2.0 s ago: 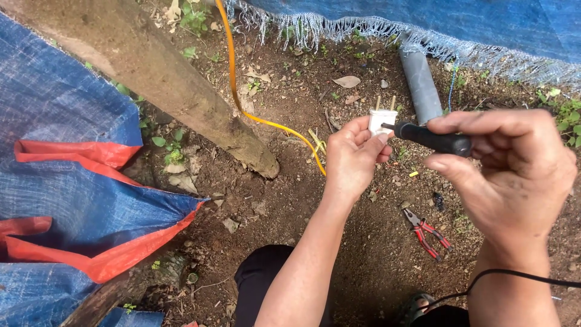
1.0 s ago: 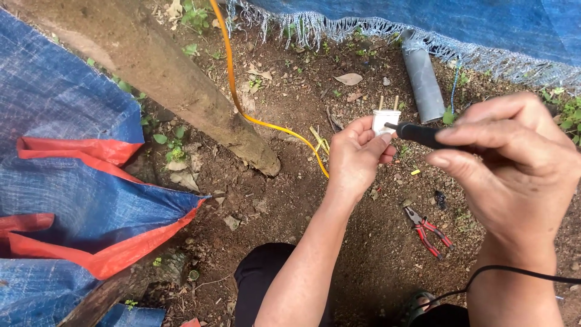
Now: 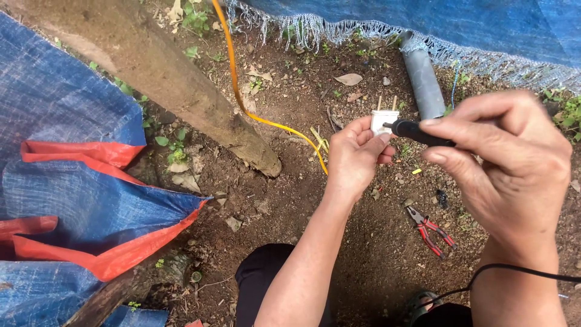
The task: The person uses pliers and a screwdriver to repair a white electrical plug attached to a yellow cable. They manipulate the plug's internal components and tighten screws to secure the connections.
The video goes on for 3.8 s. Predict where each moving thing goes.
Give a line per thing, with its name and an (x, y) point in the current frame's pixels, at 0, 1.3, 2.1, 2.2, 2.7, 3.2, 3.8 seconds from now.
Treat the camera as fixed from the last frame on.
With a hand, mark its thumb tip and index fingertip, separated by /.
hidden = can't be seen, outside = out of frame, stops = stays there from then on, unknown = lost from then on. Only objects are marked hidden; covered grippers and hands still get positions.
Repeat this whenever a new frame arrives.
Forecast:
right hand: (425, 152)/(431, 120) (425, 145)/(438, 124) (432, 137)/(448, 111) (441, 131)/(449, 104) (437, 130)/(451, 112) (436, 125)/(443, 113) (426, 143)/(443, 119)

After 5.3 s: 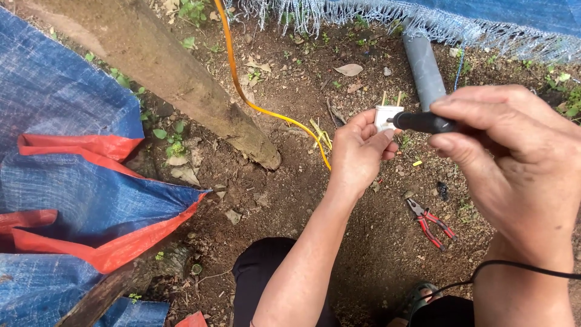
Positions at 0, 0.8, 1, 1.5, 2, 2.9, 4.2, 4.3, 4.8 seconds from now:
right hand: (428, 132)/(439, 102) (415, 150)/(442, 116) (429, 135)/(429, 110) (438, 122)/(450, 98) (421, 135)/(431, 110) (406, 147)/(433, 120) (422, 138)/(437, 116) (421, 138)/(424, 124) (419, 144)/(438, 117)

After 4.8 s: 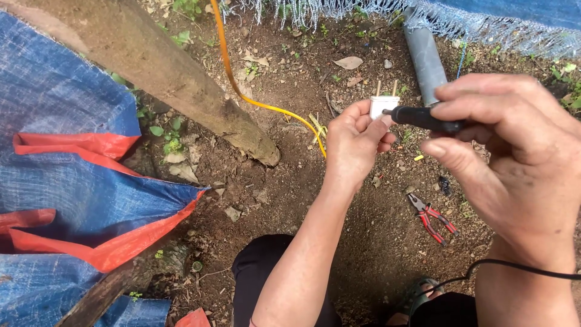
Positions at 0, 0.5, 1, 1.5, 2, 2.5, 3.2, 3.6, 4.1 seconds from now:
white electrical plug: (384, 107) (380, 106) (384, 107) (382, 107) (383, 108) (380, 108) (380, 107) (386, 93) (422, 146)
black-handled screwdriver: (422, 118) (425, 118) (421, 122) (428, 121) (421, 118) (429, 114) (424, 113) (446, 119) (446, 174)
yellow cable: (242, 96) (242, 92) (240, 98) (241, 95) (243, 97) (242, 100) (244, 97) (235, 93) (264, 86)
left hand: (388, 119)/(387, 105) (387, 117)/(383, 101) (389, 119)/(387, 104) (389, 122)/(386, 102) (388, 124)/(386, 103) (388, 121)/(384, 105) (387, 121)/(383, 104) (390, 110)/(381, 95) (422, 158)/(422, 145)
right hand: (421, 140)/(441, 112) (431, 144)/(466, 101) (418, 145)/(437, 108) (420, 142)/(442, 105) (431, 121)/(435, 109) (439, 121)/(451, 96) (432, 118)/(439, 90) (463, 135)/(462, 107) (456, 191)/(463, 170)

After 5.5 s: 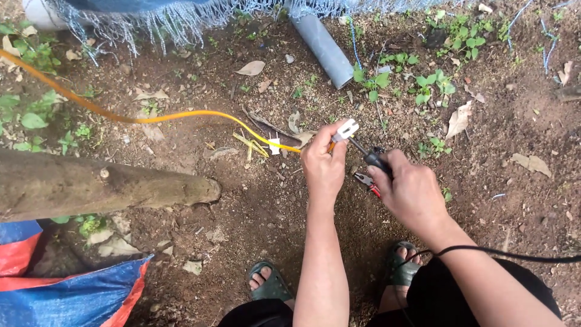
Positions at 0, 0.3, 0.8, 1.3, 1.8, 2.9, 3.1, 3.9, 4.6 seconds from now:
right hand: (373, 175)/(381, 168) (379, 166)/(376, 166) (379, 165)/(378, 170) (381, 159)/(380, 159) (376, 156)/(377, 151) (386, 164)/(377, 153) (384, 168)/(376, 179) (379, 164)/(382, 152) (387, 163)/(379, 178)

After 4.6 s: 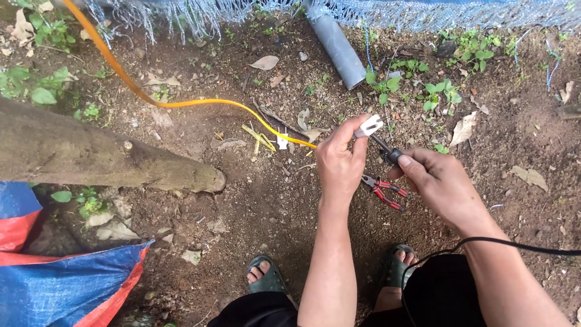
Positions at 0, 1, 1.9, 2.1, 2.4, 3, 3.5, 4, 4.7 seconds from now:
yellow cable: (176, 104) (174, 106) (175, 106) (176, 111) (176, 111) (170, 115) (175, 115) (173, 113) (172, 121)
right hand: (400, 162)/(390, 177) (406, 161)/(400, 168) (404, 162)/(410, 143) (405, 164)/(403, 147) (404, 157)/(414, 147) (398, 161)/(405, 144) (398, 168)/(395, 165) (408, 166)/(394, 146) (408, 156)/(397, 133)

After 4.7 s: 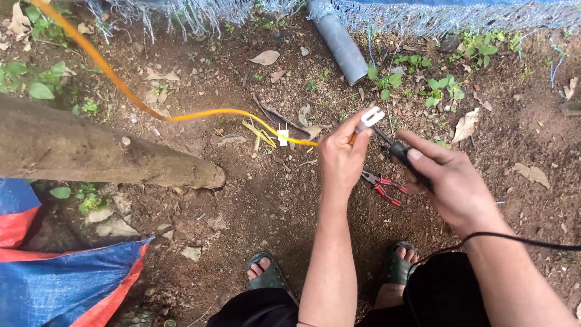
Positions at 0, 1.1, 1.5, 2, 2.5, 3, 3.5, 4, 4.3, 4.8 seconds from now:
black-handled screwdriver: (400, 152) (391, 150) (396, 158) (388, 149) (395, 149) (400, 161) (401, 157) (394, 158) (395, 159) (400, 159)
yellow cable: (169, 119) (187, 115) (187, 126) (166, 106) (186, 98) (176, 120) (176, 118) (191, 112) (173, 110) (178, 115)
left hand: (365, 135)/(366, 113) (380, 134)/(373, 115) (372, 134)/(368, 118) (364, 134)/(363, 117) (370, 137)/(368, 116) stops
right hand: (410, 155)/(398, 131) (392, 162)/(393, 133) (404, 176)/(391, 146) (398, 166)/(391, 141) (397, 160)/(399, 141) (405, 170)/(390, 159) (409, 168)/(394, 141) (392, 179)/(398, 132) (391, 177)/(384, 145) (401, 170)/(386, 151)

